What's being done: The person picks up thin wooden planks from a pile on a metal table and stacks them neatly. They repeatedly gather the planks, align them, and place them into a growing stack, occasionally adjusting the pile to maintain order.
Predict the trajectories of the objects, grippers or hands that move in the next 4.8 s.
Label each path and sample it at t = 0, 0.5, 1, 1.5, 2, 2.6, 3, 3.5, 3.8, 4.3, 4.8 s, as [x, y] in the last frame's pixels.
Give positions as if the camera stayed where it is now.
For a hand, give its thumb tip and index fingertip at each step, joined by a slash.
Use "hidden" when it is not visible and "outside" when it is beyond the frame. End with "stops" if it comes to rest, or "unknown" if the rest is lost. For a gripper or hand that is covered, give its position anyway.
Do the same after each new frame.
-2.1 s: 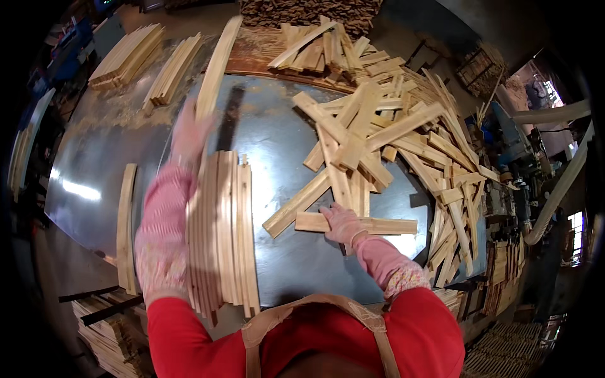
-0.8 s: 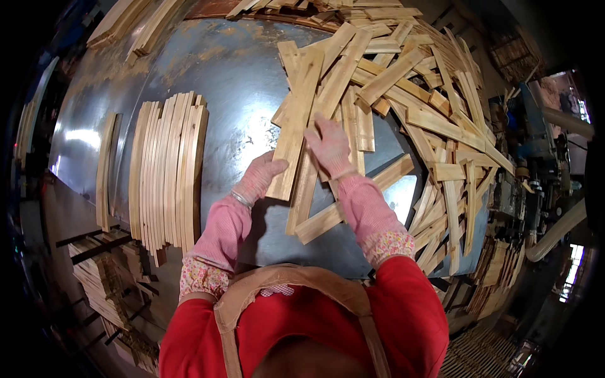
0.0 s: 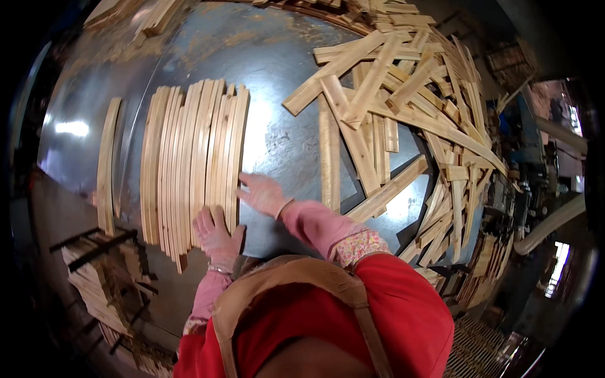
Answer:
thin wooden plank: [388, 192] [388, 192] [388, 192] [388, 192] [388, 192] [388, 192] [388, 192] [406, 219] [389, 193] [260, 147] [254, 153]
thin wooden plank: [329, 156] [329, 156] [329, 156] [329, 156] [294, 141] [248, 171] hidden hidden hidden hidden hidden
thin wooden plank: [333, 71] [333, 71] [334, 57] [283, 40] [254, 142] [238, 164] hidden hidden hidden hidden hidden
thin wooden plank: hidden [336, 97] [337, 93] [379, 62] [392, 198] [392, 198] [376, 195] [280, 177] [244, 164] hidden hidden
thin wooden plank: hidden hidden hidden hidden hidden hidden hidden hidden hidden [359, 85] [342, 155]
left hand: [241, 227]/[217, 207] [223, 232]/[204, 208] [289, 82]/[284, 60] [271, 44]/[279, 59] [262, 190]/[251, 170] [234, 227]/[226, 204] [342, 218]/[331, 200] [286, 199]/[269, 193] [236, 212]/[229, 183] [251, 216]/[237, 192] [249, 217]/[238, 195]
right hand: [241, 191]/[246, 167] [368, 119]/[379, 103] [339, 102]/[343, 82] [385, 36]/[372, 42] [292, 184]/[307, 163] [301, 203]/[310, 185] [370, 216]/[369, 208] [397, 222]/[413, 214] [395, 194]/[393, 185] [272, 110]/[279, 102] [344, 141]/[350, 142]

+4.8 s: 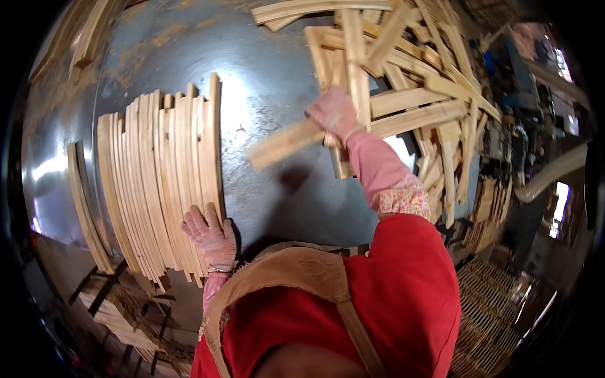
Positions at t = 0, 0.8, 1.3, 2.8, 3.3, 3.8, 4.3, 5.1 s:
thin wooden plank: [307, 134] [342, 172] [281, 164] [227, 151] hidden hidden hidden hidden
thin wooden plank: hidden [429, 140] [429, 140] [415, 126] [233, 137] [240, 137] hidden hidden
thin wooden plank: hidden hidden hidden [280, 49] [280, 49] [284, 60] [238, 146] hidden
thin wooden plank: hidden hidden hidden hidden [331, 43] [331, 43] [316, 44] [241, 143]
left hand: [226, 222]/[208, 203] [304, 185]/[292, 170] [281, 167]/[264, 167] [239, 208]/[220, 190] [252, 205]/[220, 185] [251, 212]/[231, 190] [250, 214]/[224, 189] [257, 199]/[235, 173]
right hand: [310, 114]/[317, 112] [333, 157]/[353, 134] [356, 144]/[373, 121] [405, 126]/[418, 113] [252, 164]/[250, 161] [271, 89]/[281, 85] [338, 79]/[346, 58] [375, 85]/[368, 89]

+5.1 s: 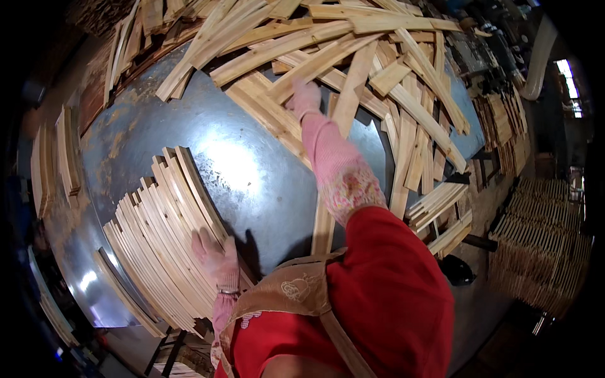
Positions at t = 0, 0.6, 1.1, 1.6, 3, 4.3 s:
stack of aligned wooden planks: [170, 241] [170, 241] [170, 241] [170, 241] [170, 241] [184, 248]
thin wooden plank: [320, 66] [251, 174] [251, 187] [215, 205] [225, 202] hidden
thin wooden plank: [354, 85] [341, 66] [328, 117] [306, 133] [247, 199] hidden
thin wooden plank: [326, 198] [326, 198] [326, 198] [326, 198] [277, 157] hidden
left hand: [232, 240]/[203, 227] [246, 198]/[245, 194] [254, 210]/[250, 210] [236, 233]/[214, 223] [257, 219]/[245, 215] [147, 291]/[148, 293]
right hand: [294, 79]/[293, 87] [329, 113]/[346, 101] [305, 149]/[303, 154] [286, 152]/[295, 145] [298, 183]/[298, 173] [244, 161]/[254, 152]

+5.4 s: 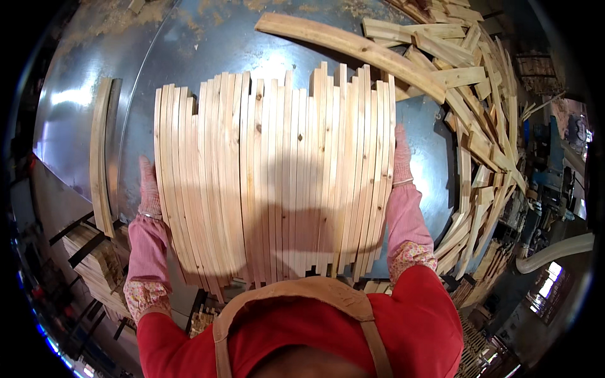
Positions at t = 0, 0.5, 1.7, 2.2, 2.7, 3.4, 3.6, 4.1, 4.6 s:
stack of aligned wooden planks: [274, 175] [273, 171] [256, 224] [225, 186] [162, 149] [87, 136] [68, 140] stops
wide wooden plank: [100, 156] [100, 156] [100, 156] [100, 156] [104, 125] [68, 116] [53, 124] [108, 131] [111, 162]
knotty wooden plank: hidden hidden [257, 190] [236, 159] [179, 131] [100, 126] [94, 131] [105, 125] [89, 101]
left hand: [142, 157]/[168, 153] [123, 146]/[155, 131] [170, 200]/[168, 172] [140, 161]/[131, 146] [107, 170]/[93, 156] [66, 159]/[59, 148] [55, 163]/[46, 154] [105, 190]/[91, 173] [79, 164]/[72, 154]
right hand: [400, 125]/[381, 119] [454, 130]/[423, 101] [370, 226]/[370, 207] [351, 218]/[352, 199] [290, 191]/[298, 172] [137, 162]/[159, 145] [134, 122]/[147, 97] [102, 51]/[117, 37] [74, 55]/[86, 46]

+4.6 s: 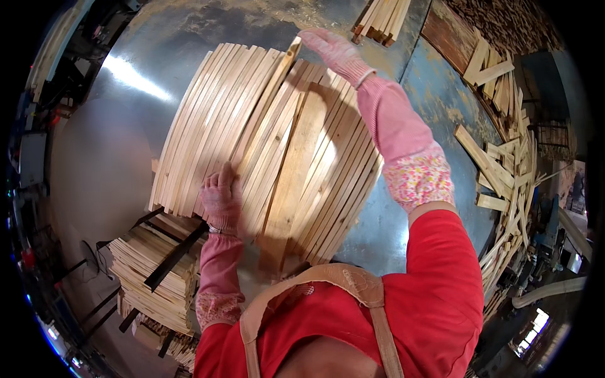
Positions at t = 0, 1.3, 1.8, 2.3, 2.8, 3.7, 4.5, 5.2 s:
knotty wooden plank: [265, 104] [293, 197] [293, 197] [293, 197] hidden hidden hidden hidden
thin wooden plank: hidden [252, 134] [246, 147] [315, 159] [292, 146] [306, 178] stops
thin wooden plank: hidden hidden hidden [470, 253] [470, 253] [457, 193] [418, 177] [404, 182]
thin wooden plank: hidden hidden hidden hidden hidden [491, 167] [502, 182] [503, 180]
left hand: [230, 177]/[220, 160] [237, 183]/[224, 164] [250, 160]/[239, 144] [295, 210]/[270, 172] [266, 210]/[249, 177] [445, 201]/[437, 202] [376, 216]/[363, 205] [367, 216]/[365, 191]
right hand: [300, 40]/[301, 37] [288, 60]/[300, 49] [236, 95]/[248, 86] [403, 192]/[407, 164] [401, 226]/[405, 203] [477, 197]/[481, 190] [482, 212]/[490, 209] [481, 195]/[491, 194]

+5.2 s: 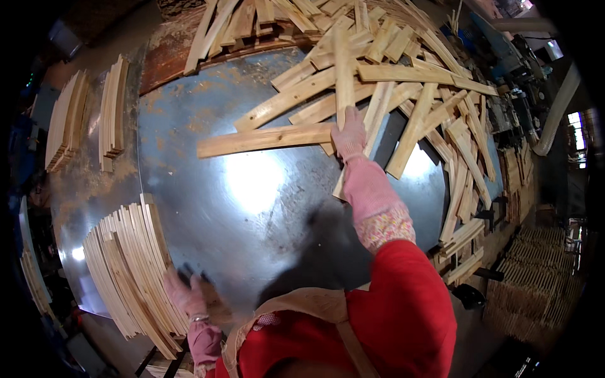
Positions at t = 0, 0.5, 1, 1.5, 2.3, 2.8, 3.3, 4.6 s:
thin wooden plank: [161, 255] [168, 269] hidden hidden hidden hidden hidden hidden
thin wooden plank: [344, 80] [279, 193] [174, 255] hidden hidden hidden hidden hidden
thin wooden plank: [269, 140] [269, 140] [212, 232] [173, 251] hidden hidden hidden hidden
thin wooden plank: [369, 132] [369, 132] [369, 132] [369, 132] [330, 203] [295, 239] [185, 269] [189, 273]
thin wooden plank: hidden hidden hidden hidden [349, 114] [349, 114] [262, 202] [250, 213]
thin wooden plank: [412, 130] [412, 130] [412, 130] [412, 130] [414, 132] [378, 111] hidden hidden
left hand: [196, 280]/[173, 269] [277, 247]/[274, 242] [201, 308]/[183, 302] [194, 306]/[178, 299] [315, 213]/[319, 221] [280, 266]/[272, 264] [206, 309]/[185, 307] [256, 242]/[250, 238]
right hand: [334, 127]/[349, 110] [285, 220]/[288, 204] [226, 254]/[219, 228] [254, 223]/[251, 207] [400, 149]/[398, 151] [331, 188]/[327, 189] [265, 177]/[268, 177] [317, 213]/[330, 193]

